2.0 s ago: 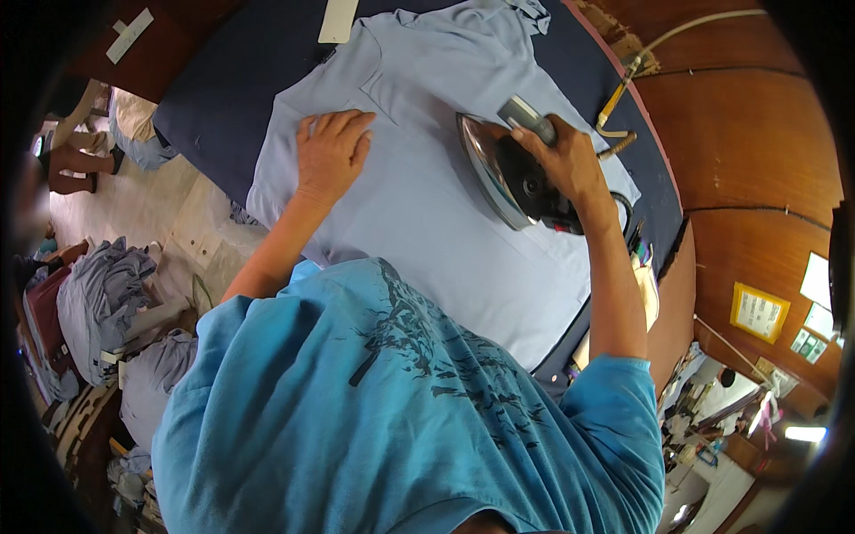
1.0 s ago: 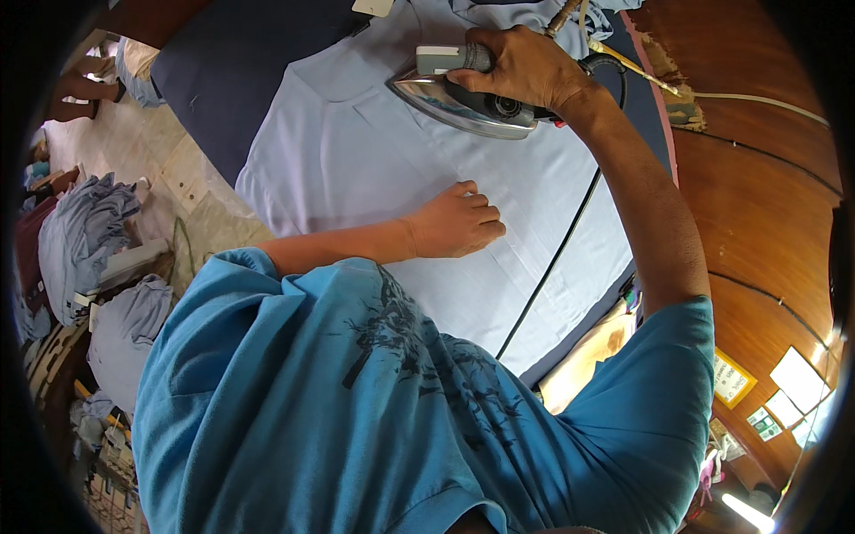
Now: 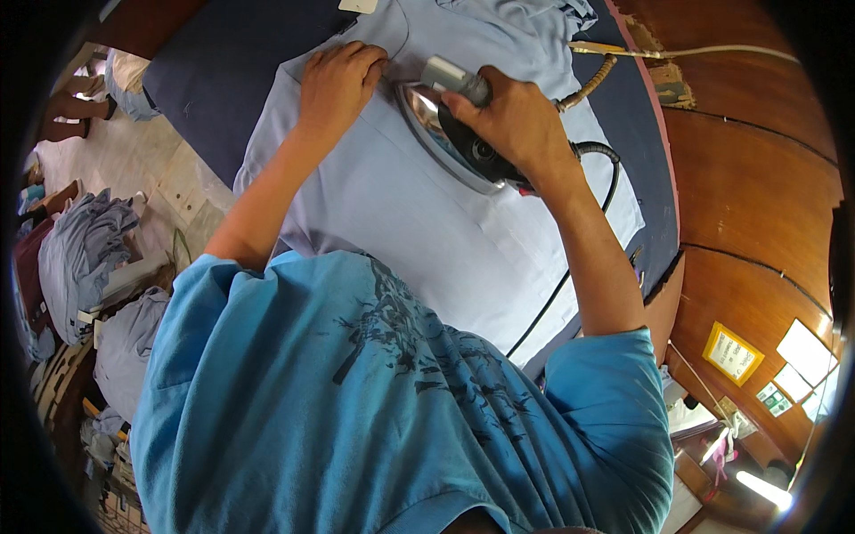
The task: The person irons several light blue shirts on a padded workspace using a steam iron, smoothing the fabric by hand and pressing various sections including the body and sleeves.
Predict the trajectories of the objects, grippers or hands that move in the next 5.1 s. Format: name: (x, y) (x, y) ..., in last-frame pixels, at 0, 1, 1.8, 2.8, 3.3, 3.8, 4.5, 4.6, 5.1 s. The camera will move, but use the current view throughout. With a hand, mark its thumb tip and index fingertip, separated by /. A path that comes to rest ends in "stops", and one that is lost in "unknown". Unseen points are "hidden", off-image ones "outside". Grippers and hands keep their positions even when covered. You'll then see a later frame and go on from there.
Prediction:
steam iron: (461, 133) (446, 99) (422, 124) (528, 244) (512, 251) (563, 249) (557, 306) (560, 300) (596, 293)
left hand: (377, 66)/(378, 59) (306, 114)/(290, 104) (297, 96)/(288, 80) (423, 99)/(442, 68) (416, 95)/(443, 72) (401, 88)/(417, 68) (386, 88)/(408, 62) (382, 91)/(402, 61) (249, 289)/(241, 275)
right hand: (447, 98)/(482, 93) (424, 59)/(453, 52) (395, 108)/(423, 75) (541, 229)/(558, 229) (522, 257)/(541, 247) (596, 224)/(596, 221) (572, 311)/(585, 305) (575, 298)/(589, 294) (622, 288)/(638, 269)

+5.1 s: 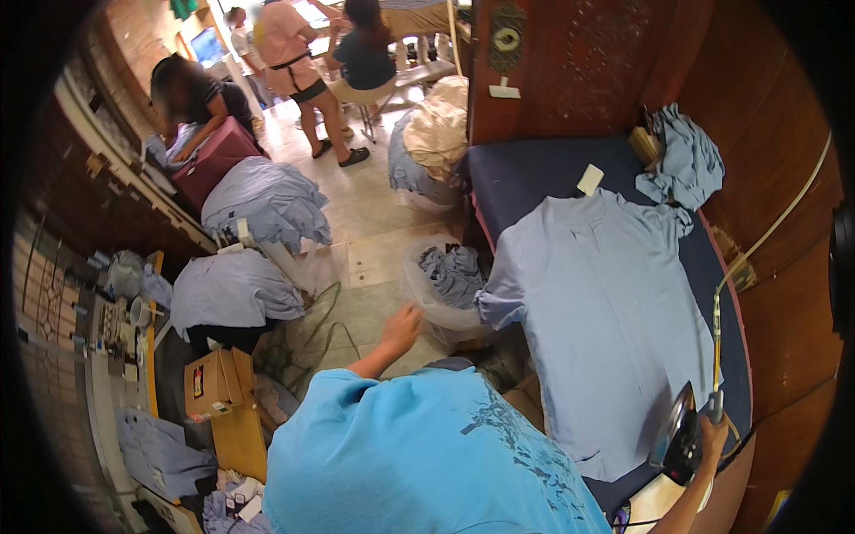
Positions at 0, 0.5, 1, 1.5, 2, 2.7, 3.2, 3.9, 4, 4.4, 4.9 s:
steam iron: (681, 434) (689, 478) stops
light blue shirt: (608, 320) (608, 320) (608, 320) (608, 320) (608, 320) (608, 320) (608, 320) (608, 320) (608, 320) (608, 320) (591, 307)
left hand: (420, 324)/(423, 311) (359, 389)/(358, 386) (390, 338)/(391, 331) (371, 311)/(371, 308) (385, 317)/(385, 315) (635, 291)/(639, 289) (706, 442)/(707, 430) (688, 453)/(690, 444) (684, 450)/(683, 445) (515, 235)/(510, 247) (523, 343)/(521, 354)
right hand: (705, 418)/(717, 409) (703, 450)/(708, 448) (658, 421)/(673, 422) (603, 382)/(617, 380) (602, 378)/(619, 375) (400, 282)/(393, 273) (130, 304)/(113, 302) (157, 262)/(141, 264) (151, 300)/(141, 289) (497, 279)/(490, 275) (676, 284)/(683, 282)

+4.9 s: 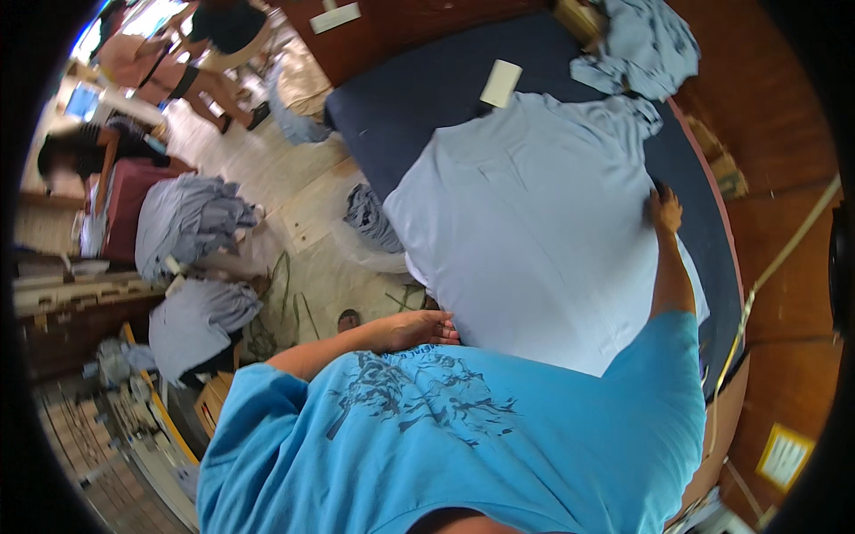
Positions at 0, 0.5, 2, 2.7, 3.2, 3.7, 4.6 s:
light blue shirt: (541, 240) (553, 239) outside outside (423, 533) outside outside
left hand: (454, 314)/(454, 328) (439, 290)/(444, 300) unknown
right hand: (653, 191)/(662, 186) (674, 166)/(673, 172) unknown

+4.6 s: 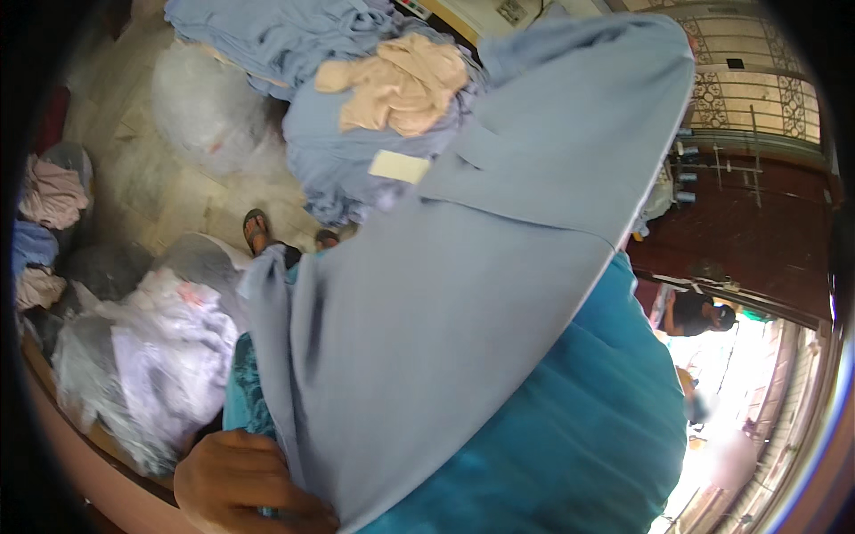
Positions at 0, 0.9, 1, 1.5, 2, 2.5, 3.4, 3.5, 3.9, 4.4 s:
light blue shirt: (454, 280) outside outside (284, 8) (284, 8) hidden hidden hidden hidden hidden
right hand: (666, 45)/(657, 28) outside outside (277, 138)/(270, 125) (422, 299)/(424, 283) outside (460, 511)/(469, 525) (456, 514)/(465, 529) (437, 523)/outside (447, 518)/outside

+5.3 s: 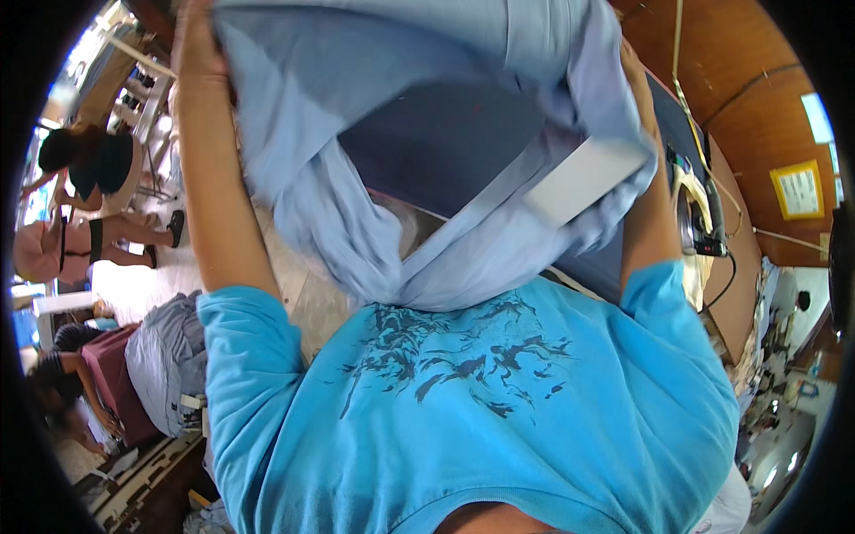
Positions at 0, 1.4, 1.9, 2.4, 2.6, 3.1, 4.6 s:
light blue long-sleeved shirt: (427, 60) (513, 89) (520, 58) (679, 29) (482, 84) (502, 94) (517, 110)
left hand: outside (344, 39)/(347, 42) outside outside (315, 49)/(319, 29) (490, 182)/(494, 154) (563, 131)/(571, 121)
right hand: (607, 41)/(581, 36) (648, 97)/(648, 92) (744, 43)/(742, 36) (770, 145)/(772, 129) (596, 189)/(592, 167) (555, 144)/(557, 127) (639, 185)/(642, 177)

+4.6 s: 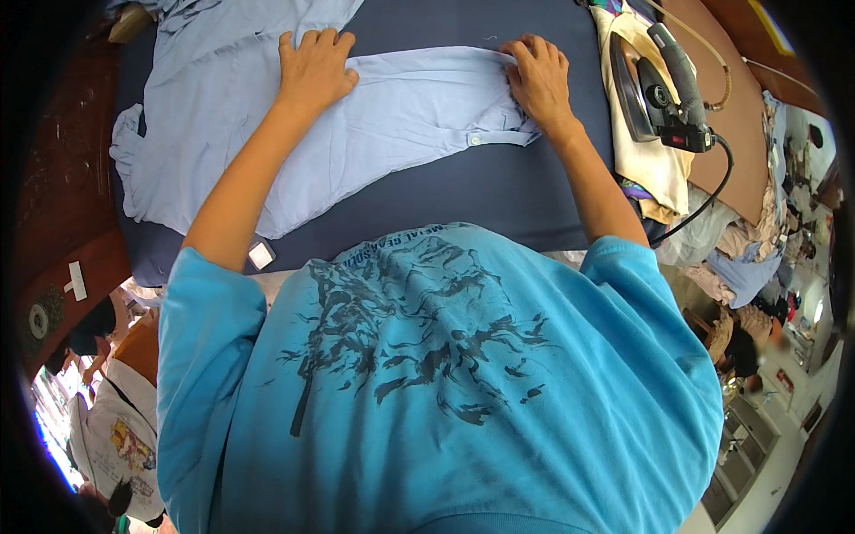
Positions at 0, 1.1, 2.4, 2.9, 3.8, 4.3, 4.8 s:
steam iron: (655, 91) (655, 91) (653, 88) (433, 94) (358, 169) (366, 166) (426, 110)
light blue long-sleeved shirt: (261, 120) (271, 123) (276, 143) stops
left hand: (347, 70)/(351, 47) (468, 175)/(476, 131) (329, 131)/(309, 107) (296, 161)/(275, 150) (298, 188)/(288, 185) (292, 180)/(286, 173) (384, 142)/(357, 110)
right hand: (507, 62)/(505, 50) (487, 52)/(487, 35) (656, 52)/(669, 57) (426, 63)/(434, 23) (353, 176)/(353, 131) (367, 172)/(362, 130) (426, 102)/(435, 67)

